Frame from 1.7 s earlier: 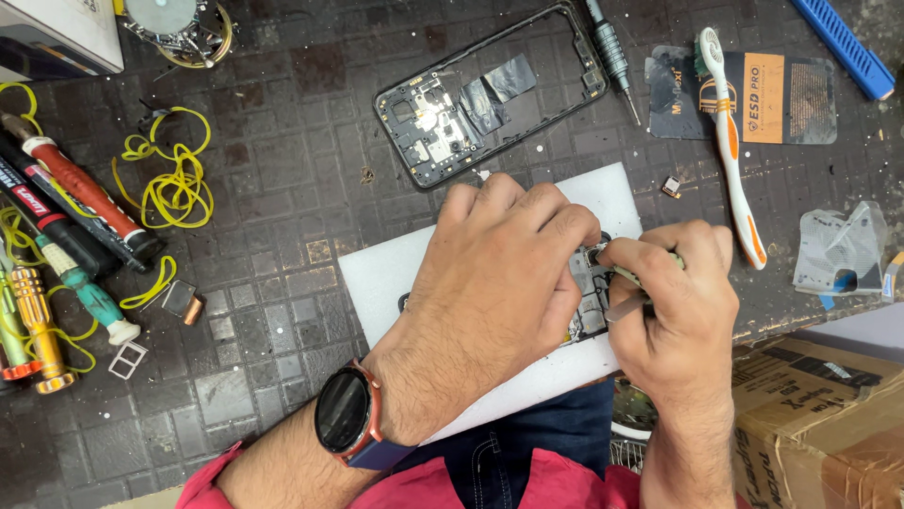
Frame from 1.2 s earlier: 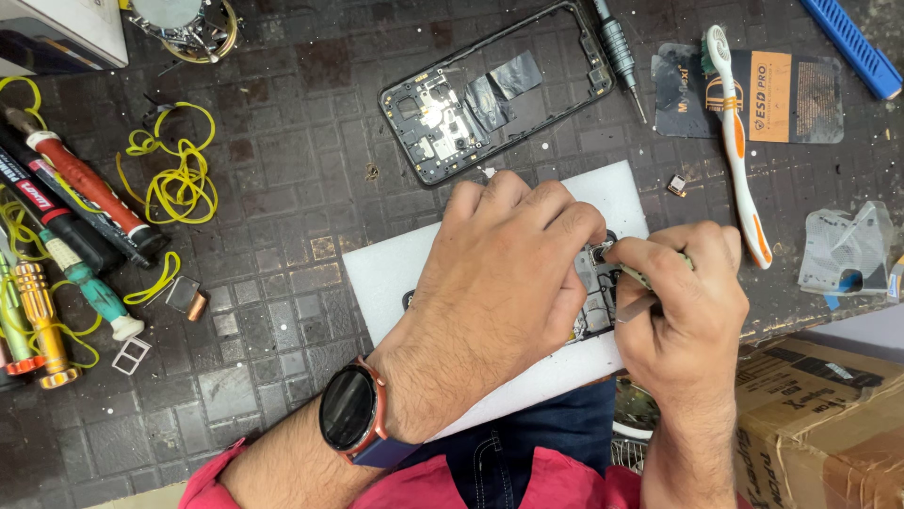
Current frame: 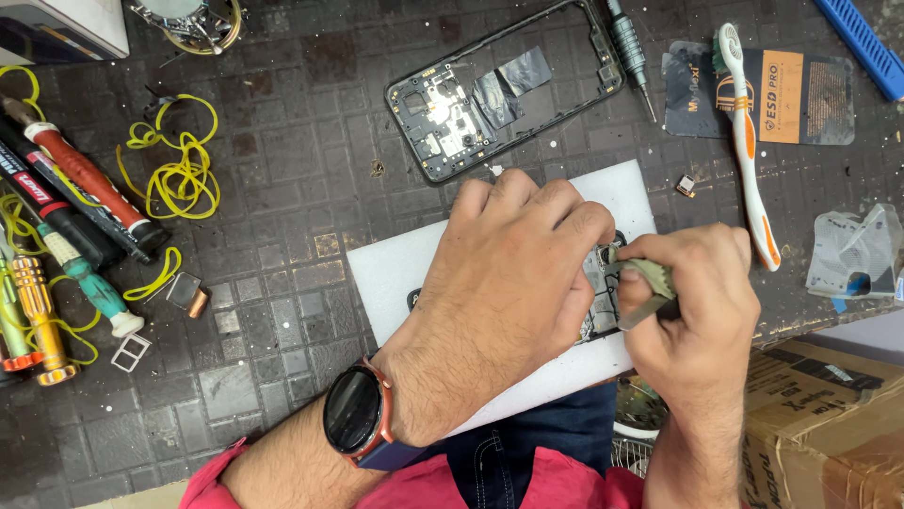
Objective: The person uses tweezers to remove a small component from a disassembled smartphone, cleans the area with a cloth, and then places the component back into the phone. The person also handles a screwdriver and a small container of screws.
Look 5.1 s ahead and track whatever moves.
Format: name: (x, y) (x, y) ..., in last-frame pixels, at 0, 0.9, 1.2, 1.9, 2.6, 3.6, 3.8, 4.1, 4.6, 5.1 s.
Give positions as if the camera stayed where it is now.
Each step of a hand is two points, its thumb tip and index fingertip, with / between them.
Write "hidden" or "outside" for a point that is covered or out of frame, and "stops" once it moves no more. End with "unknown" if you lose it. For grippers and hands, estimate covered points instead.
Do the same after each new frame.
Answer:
green cleaning cloth: (653, 279) (658, 277) (676, 287) (688, 258) (685, 265) (700, 295) (699, 342) (685, 366) (746, 370) (699, 264)
long metal tweezers: (640, 311) (644, 314) (662, 327) (833, 392) (792, 385) (810, 384) (806, 382) (802, 389) (811, 404) (786, 273)
left hand: (575, 278)/(594, 233) (575, 280)/(595, 233) (603, 278)/(624, 233) (679, 286)/(679, 269) (676, 282)/(678, 276) (650, 323)/(708, 294) (681, 330)/(713, 295) (680, 329)/(689, 302) (696, 352)/(689, 331) (644, 237)/(656, 233)
right hand: (630, 266)/(635, 251) (634, 267)/(640, 255) (644, 264)/(661, 258) (873, 446)/(868, 354) (769, 404)/(785, 342) (772, 376)/(784, 327) (787, 395)/(796, 341) (755, 382)/(774, 344) (708, 367)/(791, 362) (713, 262)/(730, 259)

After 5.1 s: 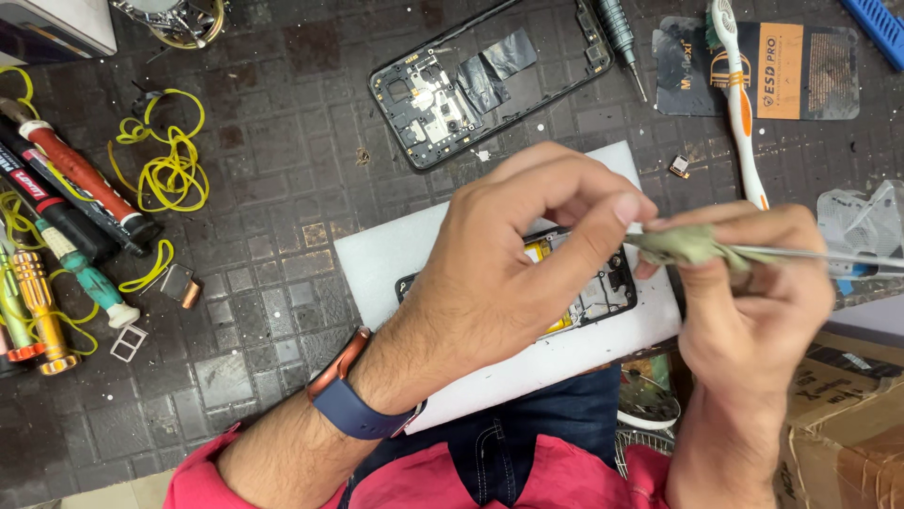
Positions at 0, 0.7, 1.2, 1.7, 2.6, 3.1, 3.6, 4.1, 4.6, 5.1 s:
green cleaning cloth: (686, 246) (657, 243) (656, 241) (656, 243) (651, 240) (657, 241) (654, 235) (657, 236) (657, 235) (741, 214)
long metal tweezers: (774, 252) (754, 247) (749, 238) (749, 240) (745, 237) (752, 245) (748, 220) (748, 225) (747, 226) (809, 213)
left hand: (620, 217)/(633, 213) (571, 228)/(580, 206) (580, 234)/(577, 217) (589, 236)/(577, 221) (583, 228)/(578, 222) stops
right hand: (699, 243)/(718, 240) (651, 230)/(673, 229) (653, 228)/(678, 224) (651, 229)/(677, 224) (646, 226)/(671, 230) (653, 224)/(678, 223) (655, 223)/(676, 224) (657, 220)/(672, 220) (657, 222)/(685, 222) (742, 230)/(763, 216)

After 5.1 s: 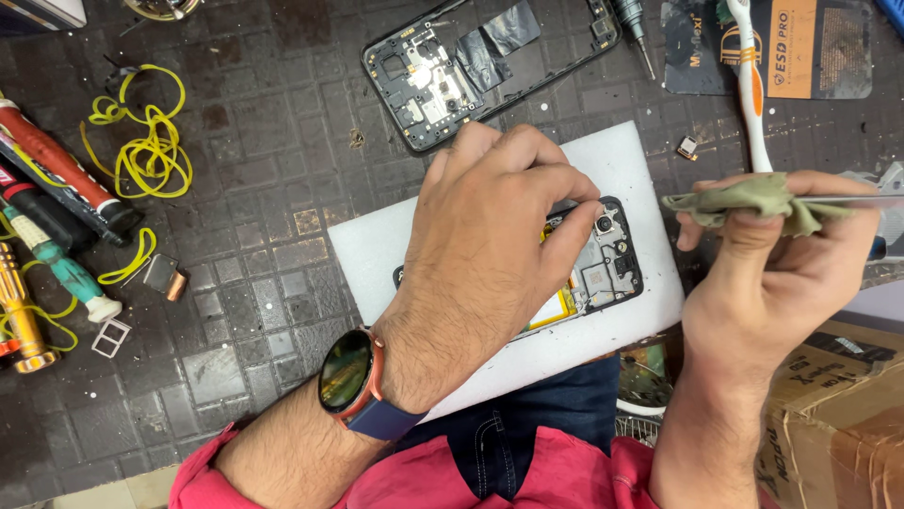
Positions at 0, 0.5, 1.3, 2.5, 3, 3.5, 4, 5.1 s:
green cleaning cloth: (749, 202) (771, 186) (819, 206) (862, 166) stops
long metal tweezers: (819, 201) (844, 180) outside (801, 209) (796, 209) (797, 211) (793, 212) (778, 249)
left hand: (593, 215)/(582, 209) (609, 206)/(584, 205) (610, 214)/(576, 211) (502, 135)/(509, 165) (450, 122)/(438, 99) (458, 119)/(448, 113) (497, 112)/(477, 102) (607, 242)/(592, 231)
right hand: (750, 218)/(770, 204) (779, 188)/(773, 185) (882, 233)/(862, 222) (801, 222)/(822, 214) (792, 211)/(808, 213) (805, 220)/(810, 217) (806, 222)/(805, 219) (776, 260)/(782, 250)

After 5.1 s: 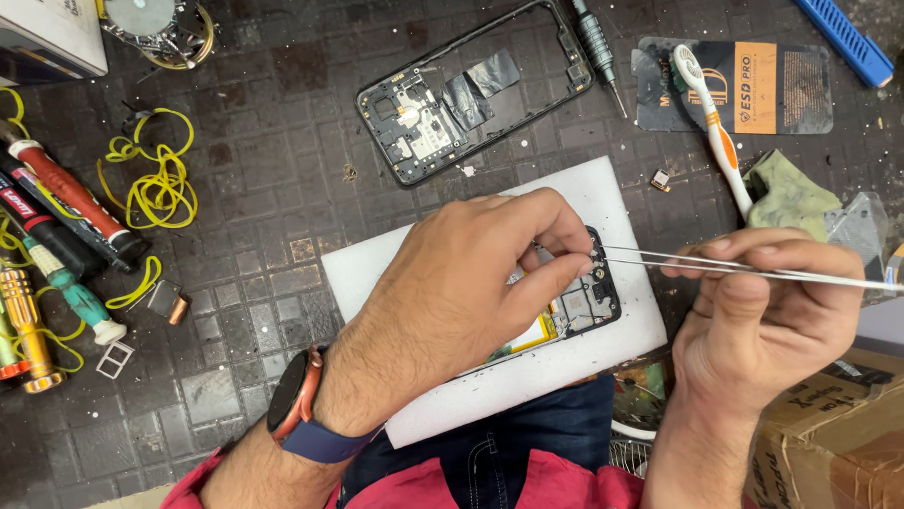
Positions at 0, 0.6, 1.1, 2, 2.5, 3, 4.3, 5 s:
long metal tweezers: (756, 270) (709, 310) (705, 302) (760, 316) (751, 302) (838, 345) outside (833, 171)
tiny black phone component: hidden hidden (629, 287) (638, 295) (644, 300) (638, 296) (631, 257) (620, 251)
left hand: (581, 265)/(569, 254) (605, 279)/(592, 259) (613, 314)/(619, 270) (634, 340)/(650, 313) (636, 315)/(634, 283) (628, 310)/(630, 280) (614, 272)/(627, 243) (604, 259)/(615, 234)
right hand: (752, 281)/(762, 271) (622, 276)/(653, 257) (635, 267)/(654, 264) (664, 304)/(670, 295) (657, 287)/(662, 279) (676, 290)/(700, 276) (801, 291)/(831, 245) (766, 226)/(799, 218)

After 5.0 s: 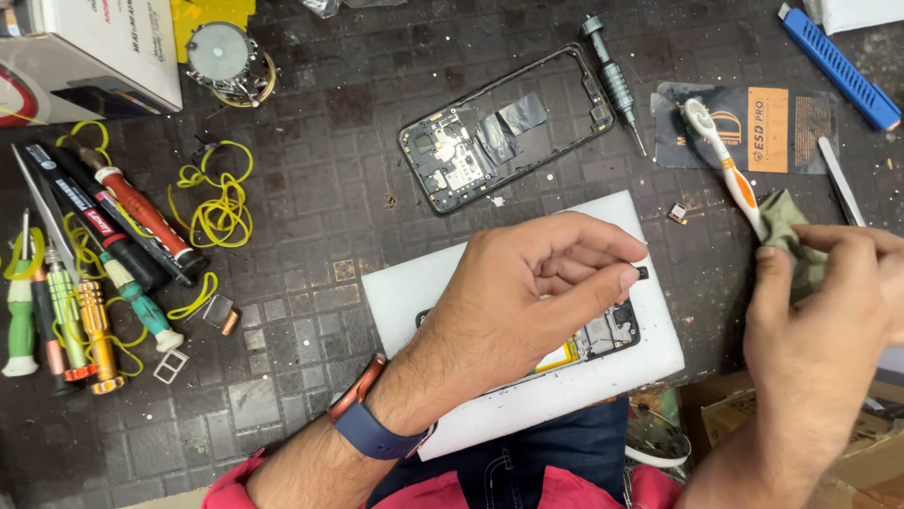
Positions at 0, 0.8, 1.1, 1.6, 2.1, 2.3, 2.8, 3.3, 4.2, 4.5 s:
green cleaning cloth: (791, 243) (664, 277) (675, 279) (680, 295) (682, 296) (677, 300) (677, 300) (689, 291) (688, 304) (687, 301)
tiny black phone component: (641, 273) (659, 260) (647, 276) (649, 294) (657, 301) hidden hidden hidden hidden hidden
left hand: (627, 280)/(636, 257) (626, 286)/(626, 242) (632, 289)/(639, 258) (637, 307)/(643, 275) (640, 309)/(648, 280) (637, 308)/(643, 276) (636, 307)/(643, 282) (641, 314)/(647, 285) (641, 317)/(645, 293) (641, 318)/(641, 295)
right hand: (779, 254)/(811, 247) (644, 267)/(670, 256) (650, 267)/(680, 268) (648, 283)/(681, 280) (654, 291)/(680, 279) (643, 289)/(677, 276) (645, 294)/(678, 285) (662, 294)/(684, 284) (652, 309)/(687, 291) (652, 315)/(688, 291)

